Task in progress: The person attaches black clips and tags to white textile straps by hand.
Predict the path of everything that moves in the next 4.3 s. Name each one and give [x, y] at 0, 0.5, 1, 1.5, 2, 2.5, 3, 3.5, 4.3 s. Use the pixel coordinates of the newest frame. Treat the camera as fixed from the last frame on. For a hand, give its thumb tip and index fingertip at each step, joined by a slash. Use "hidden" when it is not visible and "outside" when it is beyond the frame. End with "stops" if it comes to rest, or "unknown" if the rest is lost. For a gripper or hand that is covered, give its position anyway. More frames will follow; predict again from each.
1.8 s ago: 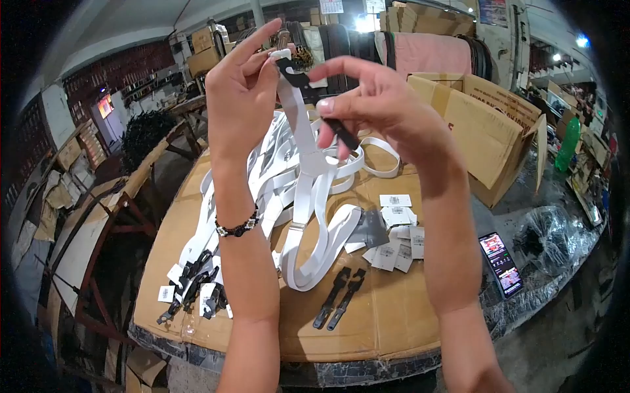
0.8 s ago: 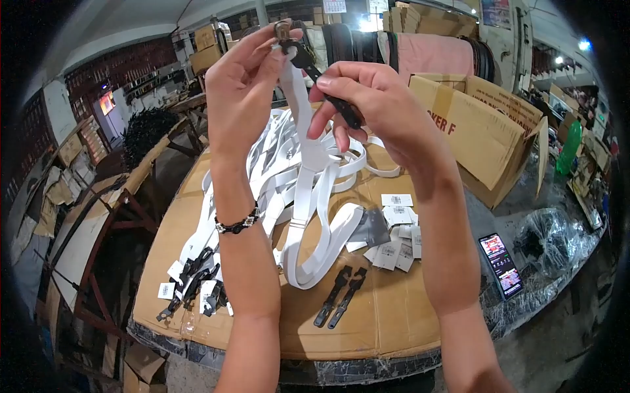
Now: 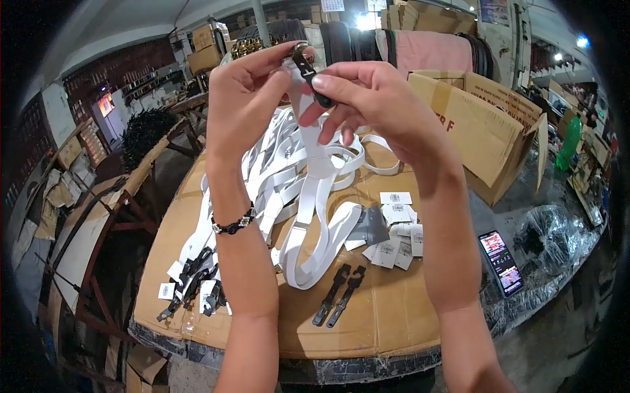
white suspender strap: [320, 167] [326, 171] [322, 174] [319, 173] [323, 174] [329, 178] [344, 177] [355, 178] [361, 179]
black plastic hanger clip: [311, 79] [319, 73] [317, 73] [314, 72] [307, 65] [323, 62] [336, 53] [347, 33] [354, 35]
left hand: [288, 68]/[299, 43] [306, 67]/[316, 44] [298, 65]/[318, 41] [298, 66]/[311, 47] [294, 69]/[296, 54] [309, 78]/[316, 62] [337, 59]/[331, 38] [344, 58]/[335, 42] [354, 59]/[349, 40]
right hand: [319, 76]/[311, 96] [321, 71]/[314, 82] [318, 69]/[312, 85] [318, 69]/[310, 80] [318, 74]/[314, 69] [329, 53]/[328, 38] [353, 37]/[341, 20] [367, 31]/[360, 14] [375, 33]/[366, 15]

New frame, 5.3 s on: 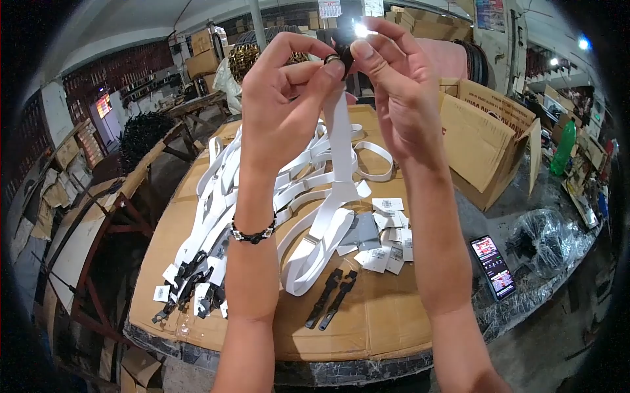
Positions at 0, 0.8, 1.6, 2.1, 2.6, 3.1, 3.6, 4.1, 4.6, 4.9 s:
white suspender strap: [344, 191] [339, 192] [329, 197] [312, 201] [321, 201] [318, 193] [316, 197] [321, 195] [343, 199] [349, 203]
black plastic hanger clip: [344, 41] [355, 41] [369, 46] [362, 53] [370, 56] [364, 56] [369, 56] [367, 62] [381, 59] [383, 65]
left hand: [341, 66]/[331, 53] [354, 73]/[331, 42] [364, 75]/[346, 67] [359, 83]/[346, 73] [355, 89]/[345, 74] [356, 85]/[345, 71] [359, 81]/[346, 71] [362, 81]/[357, 78] [361, 74]/[382, 74] [359, 72]/[394, 90]
right hand: [360, 44]/[362, 25] [366, 54]/[349, 45] [370, 49]/[360, 36] [374, 50]/[358, 44] [375, 51]/[368, 59] [371, 60]/[365, 52] [368, 67]/[367, 48] [375, 60]/[366, 58] [389, 48]/[381, 47] [393, 51]/[385, 48]

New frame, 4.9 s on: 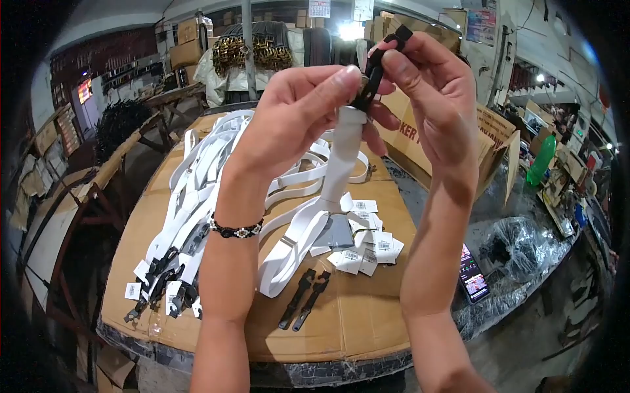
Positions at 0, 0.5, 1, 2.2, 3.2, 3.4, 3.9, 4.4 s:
white suspender strap: [330, 203] [324, 204] [321, 200] [308, 182] [325, 194] [314, 196] [307, 204] [323, 191]
black plastic hanger clip: [376, 67] [381, 64] [372, 52] [390, 47] [392, 51] [399, 50] [401, 45] [359, 42]
left hand: [352, 71]/[383, 93] [359, 62]/[385, 86] [332, 48]/[370, 80] [365, 71]/[361, 77] [392, 98]/[380, 62] [385, 98]/[368, 71] [386, 90]/[374, 65] [350, 52]/[350, 49]
right hand: [389, 54]/[380, 50] [387, 56]/[384, 50] [373, 60]/[376, 42] [375, 47]/[384, 46] [400, 43]/[370, 41] [411, 41]/[381, 34] [399, 65]/[369, 44] [364, 60]/[345, 45]

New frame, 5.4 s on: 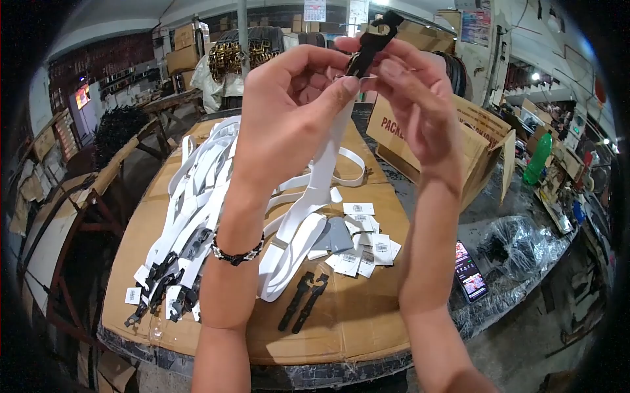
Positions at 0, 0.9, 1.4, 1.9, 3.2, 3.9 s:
white suspender strap: [317, 196] [325, 208] [339, 204] [335, 207] [256, 179] [262, 176]
black plastic hanger clip: [368, 47] [359, 62] [381, 57] [367, 87] hidden [261, 39]
left hand: [356, 80]/[350, 65] [338, 66]/[365, 74] [363, 85]/[388, 99] [342, 70]/[373, 82] [208, 72]/[204, 53] [246, 53]/[257, 52]
right hand: [390, 60]/[363, 38] [380, 58]/[355, 47] [407, 50]/[391, 41] [406, 53]/[380, 48] [314, 281]/[318, 277] [352, 99]/[348, 97]

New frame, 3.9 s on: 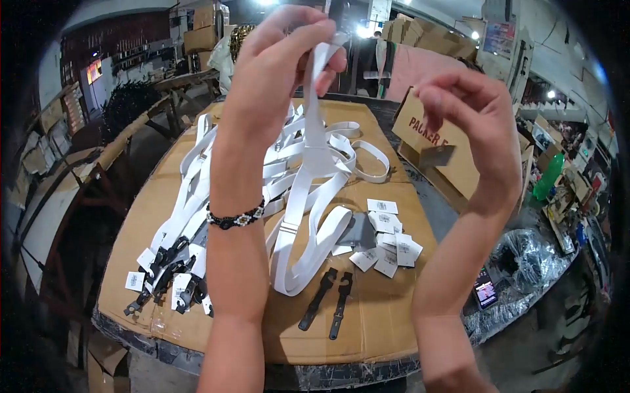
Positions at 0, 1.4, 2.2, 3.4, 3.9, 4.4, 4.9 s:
white suspender strap: [316, 162] [352, 171] [358, 180] [345, 175] [329, 166] [322, 159] [327, 168]
black plastic hanger clip: [338, 12] [381, 29] [392, 37] [382, 33] hidden hidden hidden
grey and white hang tag: [435, 155] [441, 160] [417, 153] [408, 148] [414, 144] [403, 105] [392, 126]
left hand: [318, 23]/[328, 25] [353, 30]/[366, 25] [379, 44]/[372, 25] [361, 31]/[369, 35] [330, 27]/[341, 26] [353, 38]/[352, 29] [390, 77]/[382, 66]
right hand: [427, 96]/[419, 93] [434, 90]/[428, 88] [421, 61]/[408, 69] [406, 61]/[396, 68] [441, 99]/[416, 75] [415, 74]/[404, 63] [411, 63]/[410, 62]

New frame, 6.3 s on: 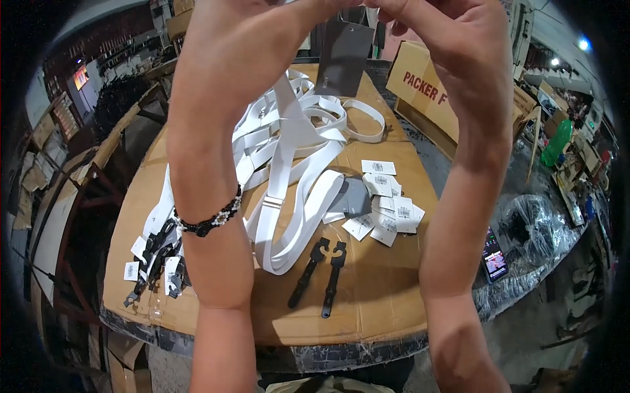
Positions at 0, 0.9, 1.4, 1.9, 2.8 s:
white suspender strap: [296, 133] [288, 130] [298, 129] [309, 128] [316, 147]
grey and white hang tag: [344, 59] hidden hidden [373, 64] [372, 87]

